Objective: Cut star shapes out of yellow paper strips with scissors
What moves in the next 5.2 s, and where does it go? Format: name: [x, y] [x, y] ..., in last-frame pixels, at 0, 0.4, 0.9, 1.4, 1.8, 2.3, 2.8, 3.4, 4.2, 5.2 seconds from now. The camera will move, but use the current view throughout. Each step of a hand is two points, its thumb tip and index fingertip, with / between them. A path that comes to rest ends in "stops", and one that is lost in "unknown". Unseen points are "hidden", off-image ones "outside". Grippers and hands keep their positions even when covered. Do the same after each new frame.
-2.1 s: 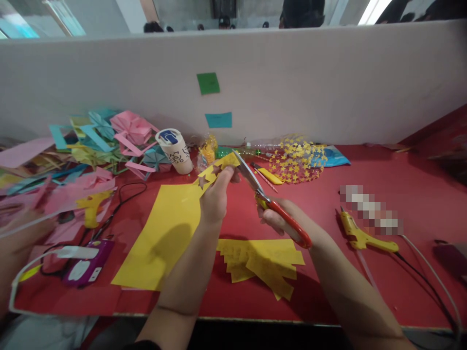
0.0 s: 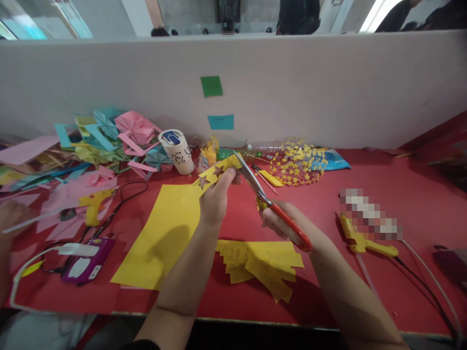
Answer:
red-handled scissors: [266, 201] [267, 201] [268, 201] [283, 198] [292, 195] [287, 206] [272, 203] [268, 203] [275, 202] [274, 199]
yellow paper strip with star cutouts: [217, 170] [218, 170] [218, 170] [227, 170] [240, 171] [239, 187] [240, 178] [239, 179] [236, 179] [220, 158]
left hand: [228, 166]/[234, 175] [229, 166]/[233, 174] [227, 167]/[232, 174] [213, 161]/[217, 154] [191, 172]/[234, 180] [243, 175]/[241, 182] [238, 171]/[236, 181] [235, 171]/[232, 181] [234, 172]/[233, 180] [232, 159]/[233, 180]
right hand: [252, 213]/[269, 220] [254, 212]/[271, 220] [257, 210]/[272, 220] [270, 211]/[289, 218] [284, 205]/[298, 218] [278, 220]/[295, 222] [268, 215]/[278, 223] [257, 215]/[277, 223] [264, 215]/[283, 223] [261, 211]/[280, 220]

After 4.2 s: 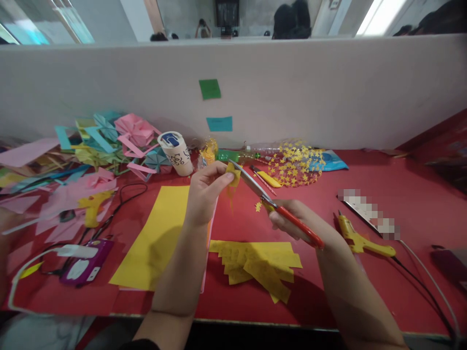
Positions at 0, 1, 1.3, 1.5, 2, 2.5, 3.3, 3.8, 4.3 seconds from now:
yellow paper strip with star cutouts: [233, 180] [217, 159] [211, 160] [211, 160] [212, 161] [212, 161] [212, 162] [212, 162] [206, 165]
left hand: [232, 173]/[230, 181] [229, 161]/[230, 181] [224, 164]/[224, 174] [224, 166]/[224, 174] [224, 168]/[225, 176] [225, 169]/[226, 175] [224, 170]/[226, 176] [224, 171]/[226, 176] [221, 169]/[222, 180]

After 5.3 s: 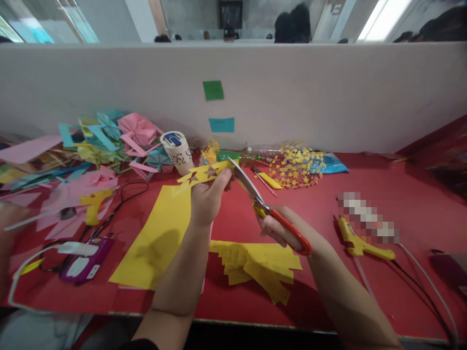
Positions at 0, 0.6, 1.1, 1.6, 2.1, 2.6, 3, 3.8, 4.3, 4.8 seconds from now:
yellow paper strip with star cutouts: [207, 173] [207, 173] [205, 168] [216, 158] [218, 159] [220, 157] [222, 158] [224, 159] stops
left hand: [227, 168]/[226, 189] [226, 169]/[228, 184] [227, 169]/[227, 180] [220, 166]/[221, 178] [221, 168]/[221, 179] [225, 168]/[227, 177] [226, 170]/[225, 180] [226, 172]/[225, 181] stops
right hand: [253, 221]/[269, 229] [257, 216]/[272, 229] [259, 219]/[277, 229] [258, 222]/[279, 228] [258, 221]/[277, 227] [257, 220]/[279, 226] [261, 221]/[276, 227] [259, 220]/[280, 227] stops

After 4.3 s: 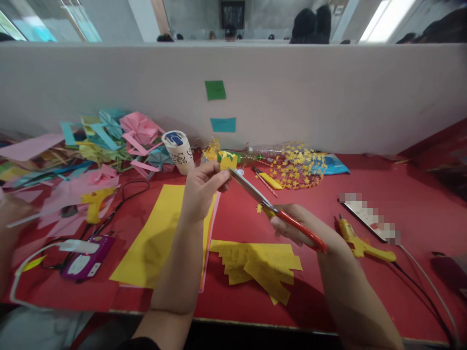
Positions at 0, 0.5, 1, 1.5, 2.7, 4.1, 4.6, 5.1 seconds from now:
red-handled scissors: [274, 209] [274, 209] [278, 213] [281, 230] [273, 237] [278, 235] stops
yellow paper strip with star cutouts: [227, 160] [228, 161] [243, 171] [248, 192] [242, 199] [253, 199] [254, 197] [258, 200]
left hand: [227, 173]/[225, 183] [226, 172]/[225, 184] [247, 178]/[245, 189] [255, 199]/[252, 209] [247, 205]/[246, 217] [248, 204]/[246, 208] [251, 206]/[250, 213] [248, 204]/[246, 210]
right hand: [262, 220]/[282, 228] [261, 220]/[283, 227] [271, 222]/[284, 232] [274, 242]/[288, 249] [264, 247]/[278, 256] [269, 246]/[285, 251] stops

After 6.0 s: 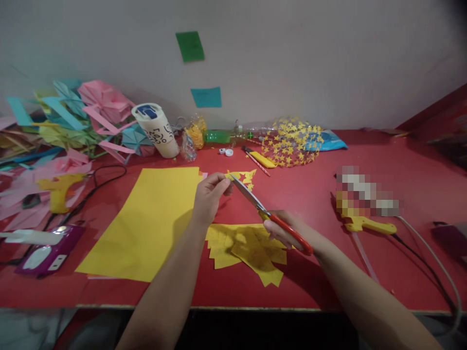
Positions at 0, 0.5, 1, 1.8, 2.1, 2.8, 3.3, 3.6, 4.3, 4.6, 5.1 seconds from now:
yellow paper strip with star cutouts: [242, 178] [242, 178] [242, 178] [241, 177] [235, 173] [237, 174] [235, 174] [237, 173] [241, 172] [244, 172] [231, 175]
right hand: [254, 225]/[275, 230] [256, 224]/[275, 230] [257, 223]/[277, 231] [254, 224]/[273, 230] [253, 225]/[273, 232] [251, 222]/[266, 235] [250, 225]/[268, 233] [250, 224]/[272, 230] stops

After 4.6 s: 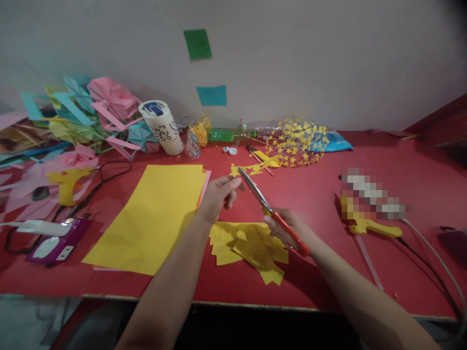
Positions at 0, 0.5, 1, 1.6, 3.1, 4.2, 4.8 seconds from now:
yellow paper strip with star cutouts: [249, 170] [236, 172] [234, 177] [231, 175] [231, 183] [231, 176] [247, 182]
left hand: [241, 177]/[237, 191] [231, 173]/[230, 182] [229, 176]/[229, 187] [231, 181]/[230, 191] [229, 185]/[225, 196] [233, 181]/[232, 194] [238, 181]/[235, 195]
right hand: [254, 218]/[274, 228] [254, 221]/[273, 228] [256, 223]/[277, 231] [262, 224]/[276, 233] [259, 227]/[278, 233] [259, 224]/[278, 230] [259, 222]/[274, 232]

